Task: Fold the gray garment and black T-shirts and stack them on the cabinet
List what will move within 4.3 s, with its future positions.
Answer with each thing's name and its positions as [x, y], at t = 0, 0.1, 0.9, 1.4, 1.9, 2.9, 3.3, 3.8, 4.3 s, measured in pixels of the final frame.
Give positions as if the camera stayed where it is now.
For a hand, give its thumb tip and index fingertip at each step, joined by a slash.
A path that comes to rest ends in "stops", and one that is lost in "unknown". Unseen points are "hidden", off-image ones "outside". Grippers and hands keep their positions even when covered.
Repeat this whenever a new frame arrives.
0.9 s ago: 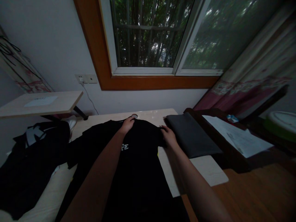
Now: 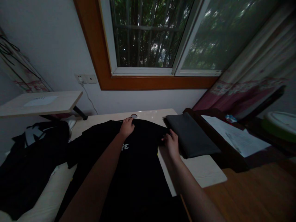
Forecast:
left hand: [133, 125]/[134, 118] [131, 127]/[133, 120] [108, 132]/[106, 126] [103, 133]/[104, 129] [108, 135]/[107, 128] unknown

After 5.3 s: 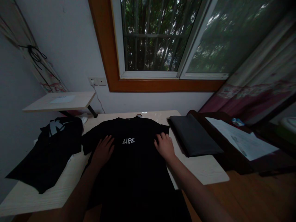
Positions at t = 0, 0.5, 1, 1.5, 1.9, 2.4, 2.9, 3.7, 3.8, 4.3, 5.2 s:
black T-shirt with white "Life" print: [129, 158] [129, 159] [130, 159] [141, 159] [140, 158] [136, 158] stops
left hand: [114, 146]/[115, 139] [111, 150]/[112, 142] [113, 150]/[114, 142] [128, 152]/[128, 143] [119, 142]/[117, 135] [114, 139]/[111, 133] [124, 128]/[122, 122] [121, 127]/[120, 121] [119, 128]/[119, 122] [105, 130]/[106, 124] [105, 150]/[106, 140]
right hand: [156, 140]/[157, 136] [159, 145]/[158, 138] [163, 146]/[159, 139] [174, 143]/[170, 136] [165, 141]/[162, 135] [145, 133]/[144, 128] [139, 127]/[140, 121] [154, 123]/[154, 119] [156, 123]/[155, 119] [159, 123]/[158, 119] [161, 144]/[160, 137]

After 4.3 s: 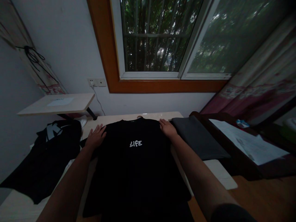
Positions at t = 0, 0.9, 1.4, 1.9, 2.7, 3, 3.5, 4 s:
black T-shirt with white "Life" print: [136, 161] [136, 163] [136, 163] [135, 159] [134, 154] [134, 155] [134, 154] [134, 150]
left hand: [104, 133]/[105, 127] [105, 154]/[105, 145] [103, 157]/[106, 147] [102, 151]/[106, 142] [103, 144]/[107, 136] [103, 145]/[108, 138] [103, 143]/[108, 136] [103, 139]/[108, 132]
right hand: [161, 126]/[159, 121] [164, 148]/[162, 140] [165, 148]/[163, 141] [162, 142]/[161, 135] [162, 138]/[159, 131] [161, 139]/[158, 134] [160, 138]/[158, 132] [160, 134]/[157, 129]

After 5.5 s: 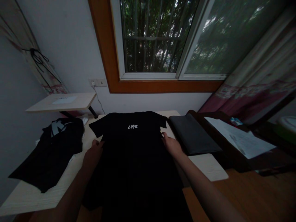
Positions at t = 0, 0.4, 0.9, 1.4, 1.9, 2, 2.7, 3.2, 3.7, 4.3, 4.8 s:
left hand: [102, 147]/[104, 142] [106, 142]/[107, 138] [128, 132]/[128, 127] [117, 132]/[116, 126] [127, 136]/[127, 130] [129, 138]/[129, 132] [111, 148]/[110, 141] [107, 147]/[105, 140] [107, 143]/[106, 136] [107, 136]/[106, 130] [107, 131]/[106, 126]
right hand: [162, 139]/[162, 135] [162, 138]/[161, 133] [131, 134]/[131, 127] [149, 128]/[150, 123] [142, 133]/[142, 126] [138, 137]/[138, 130] [157, 141]/[156, 135] [158, 140]/[159, 134] [156, 138]/[158, 131] [156, 133]/[159, 127] [155, 127]/[158, 123]

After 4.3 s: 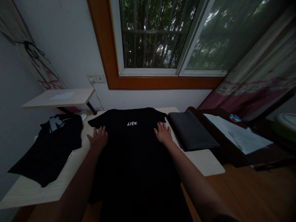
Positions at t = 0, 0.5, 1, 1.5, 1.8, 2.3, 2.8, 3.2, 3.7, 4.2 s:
black T-shirt with white "Life" print: [132, 141] [132, 138] [132, 133] [132, 133] [132, 135] stops
left hand: [106, 132]/[105, 127] [106, 127]/[105, 122] [107, 122]/[106, 117] [105, 128]/[103, 121] [103, 138]/[101, 131] [100, 149]/[98, 143] [98, 150]/[98, 143] [125, 141]/[127, 133] [113, 141]/[112, 135] [110, 143]/[111, 137]
right hand: [155, 129]/[158, 123] [154, 124]/[157, 119] [153, 119]/[156, 115] [157, 123]/[157, 119] [160, 133]/[160, 129] [166, 141]/[166, 135] [171, 144]/[169, 136] [139, 139]/[138, 132] [157, 137]/[155, 132] [160, 138]/[158, 132]

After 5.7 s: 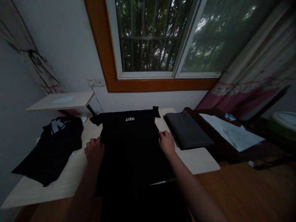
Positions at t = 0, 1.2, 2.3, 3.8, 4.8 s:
black T-shirt with white "Life" print: [130, 137] [130, 140] [130, 144] [130, 152] [123, 152]
left hand: [101, 143]/[100, 138] [95, 153]/[97, 145] [99, 145]/[98, 140] [117, 131]/[115, 125] [100, 130]/[99, 124]
right hand: [161, 137]/[158, 132] [165, 146]/[162, 139] [163, 141]/[159, 134] [132, 130]/[133, 124] [156, 124]/[158, 121]

